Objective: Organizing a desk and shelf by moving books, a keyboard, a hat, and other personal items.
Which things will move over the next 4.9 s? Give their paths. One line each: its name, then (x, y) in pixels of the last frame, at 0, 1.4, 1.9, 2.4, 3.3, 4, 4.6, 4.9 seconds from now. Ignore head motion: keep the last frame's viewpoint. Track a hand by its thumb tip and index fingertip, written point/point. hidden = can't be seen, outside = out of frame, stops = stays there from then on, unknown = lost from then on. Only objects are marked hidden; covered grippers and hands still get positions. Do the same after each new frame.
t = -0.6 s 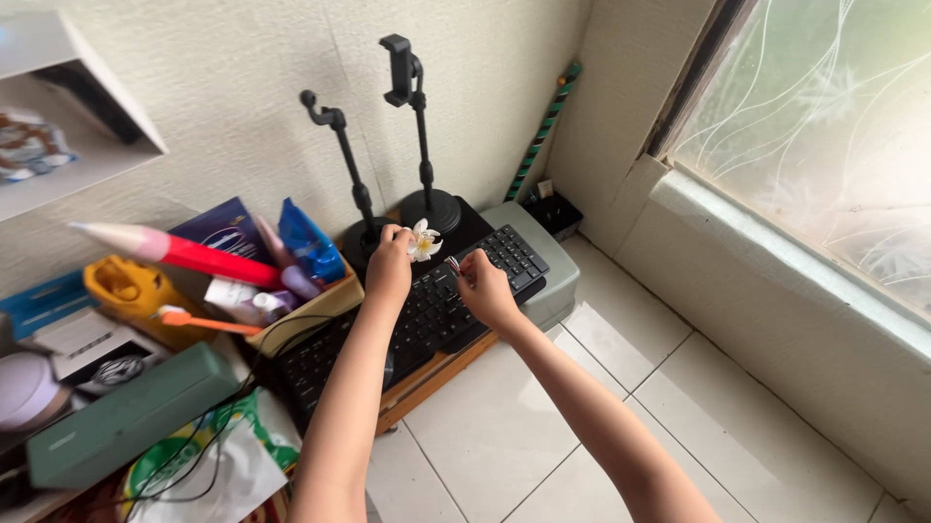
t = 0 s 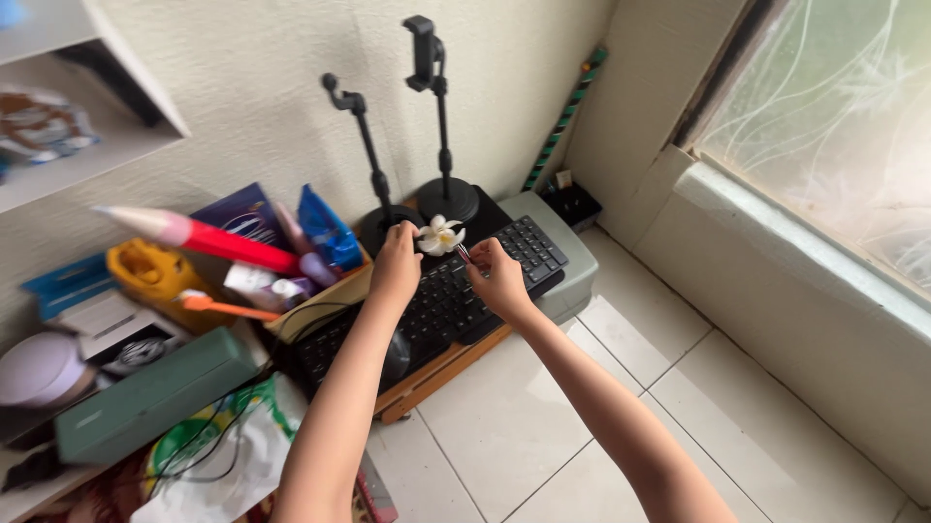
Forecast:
white flower hair clip: (439, 235) (458, 231) stops
left hand: (419, 254)/(416, 238) (345, 348)/(360, 337) (476, 255)/(514, 235) outside unknown
right hand: (469, 266)/(473, 252) (352, 277)/(361, 275) (557, 187)/(545, 182) outside unknown

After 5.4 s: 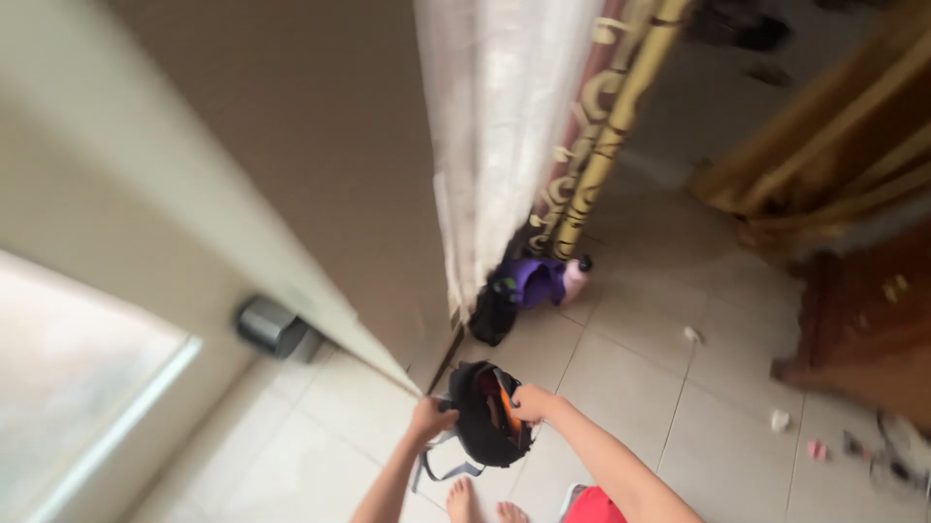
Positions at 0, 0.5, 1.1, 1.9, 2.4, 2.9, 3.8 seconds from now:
black bag with orange lining: (489, 414) (379, 482) outside outside outside outside outside
left hand: (455, 416)/(451, 424) (332, 511)/outside outside outside outside outside outside
right hand: (513, 415)/(524, 420) (395, 445)/(402, 442) outside outside outside outside outside

